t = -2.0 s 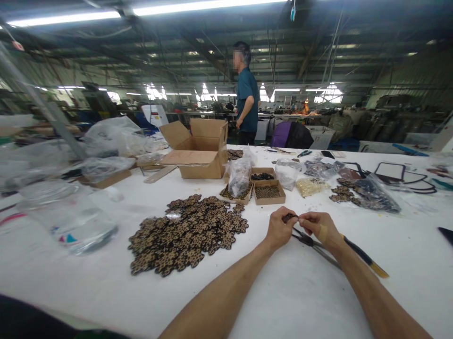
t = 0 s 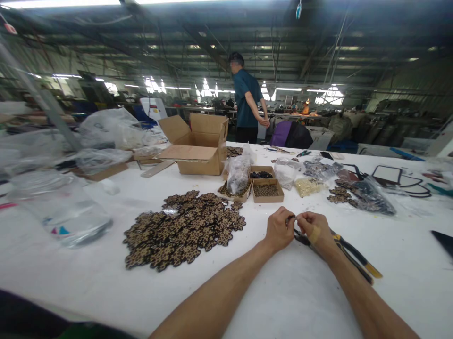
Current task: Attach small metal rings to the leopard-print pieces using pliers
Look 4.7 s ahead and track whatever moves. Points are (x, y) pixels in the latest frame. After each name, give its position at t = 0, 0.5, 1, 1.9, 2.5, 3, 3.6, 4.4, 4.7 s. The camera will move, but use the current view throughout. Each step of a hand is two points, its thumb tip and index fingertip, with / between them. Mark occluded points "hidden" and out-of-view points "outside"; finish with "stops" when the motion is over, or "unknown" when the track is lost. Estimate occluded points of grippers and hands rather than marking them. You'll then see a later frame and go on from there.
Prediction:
yellow-and-black handled pliers: (350, 253) (350, 253) (350, 253) (350, 253) (345, 250) (334, 240) (316, 225) (311, 231) (317, 227)
right hand: (298, 218)/(298, 223) (298, 219)/(299, 225) (296, 218)/(296, 224) (298, 216)/(298, 223) (331, 242)/(340, 233) unknown

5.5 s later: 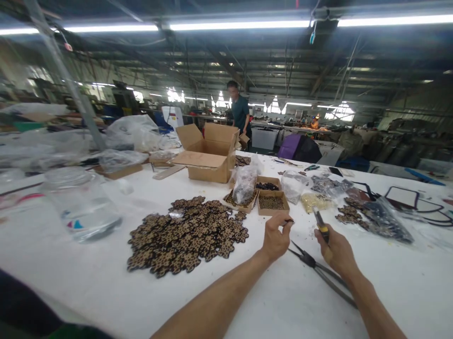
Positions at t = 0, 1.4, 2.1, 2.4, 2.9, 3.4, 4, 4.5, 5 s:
leopard-print flower-shaped piece: (288, 221) (286, 223) (284, 224) (285, 225) (285, 226) (285, 227) (287, 228) (292, 226) (297, 234)
yellow-and-black handled pliers: (324, 232) (316, 234) (315, 235) (317, 236) (316, 236) (316, 237) (317, 239) (338, 233) (346, 251)
left hand: (292, 223)/(295, 222) (293, 224)/(295, 222) (292, 225)/(293, 223) (293, 226)/(294, 225) (293, 226)/(294, 225) (293, 227)/(295, 227) (294, 227)/(296, 227) (297, 229)/(301, 227) (301, 229)/(300, 229)
right hand: (317, 232)/(318, 228) (323, 241)/(313, 220) (322, 240)/(313, 223) (324, 238)/(316, 228) (320, 239)/(314, 229) (319, 241)/(314, 231) (318, 242)/(311, 227) (331, 226)/(332, 225) (338, 238)/(340, 242)

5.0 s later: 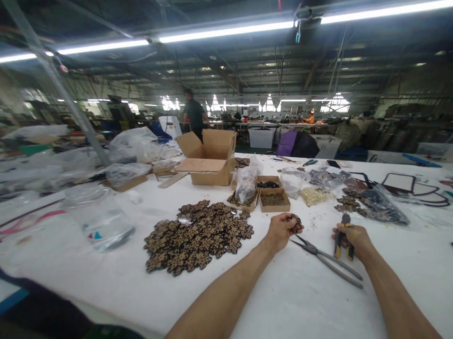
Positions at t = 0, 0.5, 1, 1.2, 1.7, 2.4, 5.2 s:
leopard-print flower-shaped piece: (295, 224) (252, 201) hidden hidden hidden hidden hidden
yellow-and-black handled pliers: (345, 236) (354, 236) (364, 243) (369, 246) stops
left hand: (298, 219)/(298, 219) (252, 201)/(254, 197) (277, 212)/(276, 208) (297, 230)/(300, 224) (291, 229)/(294, 225) (290, 231)/(293, 228) (281, 232)/(284, 227)
right hand: (335, 225)/(337, 229) (355, 231)/(365, 231) (360, 227)/(364, 222) (327, 225)/(325, 220) (317, 222)/(316, 222) (315, 221)/(314, 212) unknown

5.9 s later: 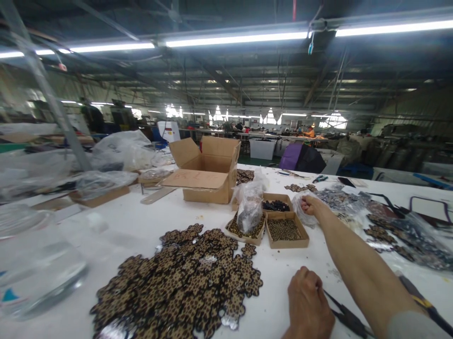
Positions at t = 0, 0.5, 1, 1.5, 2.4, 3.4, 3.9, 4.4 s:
grey long-nose pliers: (360, 329) (360, 329) (360, 329) (360, 329) (360, 329) (360, 329) outside outside
handful of small silver rings: hidden (316, 204) (350, 255) (346, 262) (350, 273) stops
left hand: (317, 294)/(322, 287) (317, 295)/(323, 290) (328, 296)/(333, 295) (328, 294)/(333, 294) (330, 292)/(336, 290) (331, 289)/(335, 285) (327, 282)/(327, 278) (330, 283)/(330, 278)

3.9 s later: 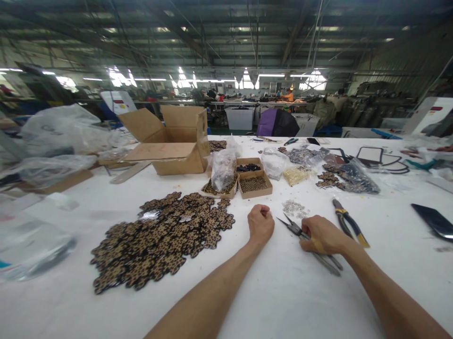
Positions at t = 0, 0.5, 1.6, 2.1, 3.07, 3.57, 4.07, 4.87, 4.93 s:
grey long-nose pliers: (310, 242) (308, 237) (314, 244) (316, 245) (317, 209) (320, 203) (319, 206) (306, 225) (304, 226)
single small metal ring: hidden hidden hidden hidden hidden hidden (301, 212) (275, 199) (274, 199)
left hand: (268, 213)/(269, 210) (269, 213)/(270, 210) (270, 215)/(271, 211) (271, 214)/(272, 211) (280, 218)/(280, 215) (295, 221)/(297, 215) (298, 214)/(299, 215) (278, 197)/(272, 196) (278, 197)/(273, 197)
right hand: (306, 242)/(308, 235) (305, 242)/(307, 235) (317, 250)/(315, 242) (321, 253)/(318, 242) (320, 205)/(312, 206) (321, 207)/(318, 205) (322, 209)/(321, 208) (309, 230)/(301, 222) (308, 233)/(299, 223)

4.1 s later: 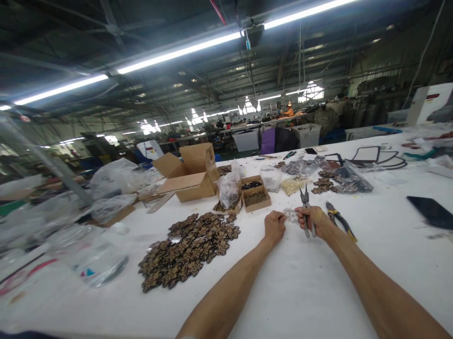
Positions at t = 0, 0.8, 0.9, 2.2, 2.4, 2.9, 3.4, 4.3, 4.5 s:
grey long-nose pliers: (307, 210) (288, 227) (286, 228) (280, 239) (281, 238) (278, 240) (278, 231) (281, 229) (283, 227)
single small metal ring: (287, 217) (264, 208) (264, 209) (267, 212) (267, 212) (264, 214) (262, 203) stops
left hand: (284, 218)/(286, 219) (265, 206)/(263, 206) (265, 207)/(263, 207) (268, 211)/(268, 209) (267, 211)/(267, 209) (265, 210)/(266, 211) (260, 203)/(263, 200) (257, 201)/(260, 200) (257, 202)/(260, 200)
right hand: (298, 212)/(299, 211) (282, 227)/(280, 223) (281, 229)/(279, 224) (278, 242)/(271, 230) (275, 238)/(271, 230) (272, 239)/(268, 233) (272, 233)/(270, 228) (279, 239)/(277, 234) (287, 234)/(281, 228)

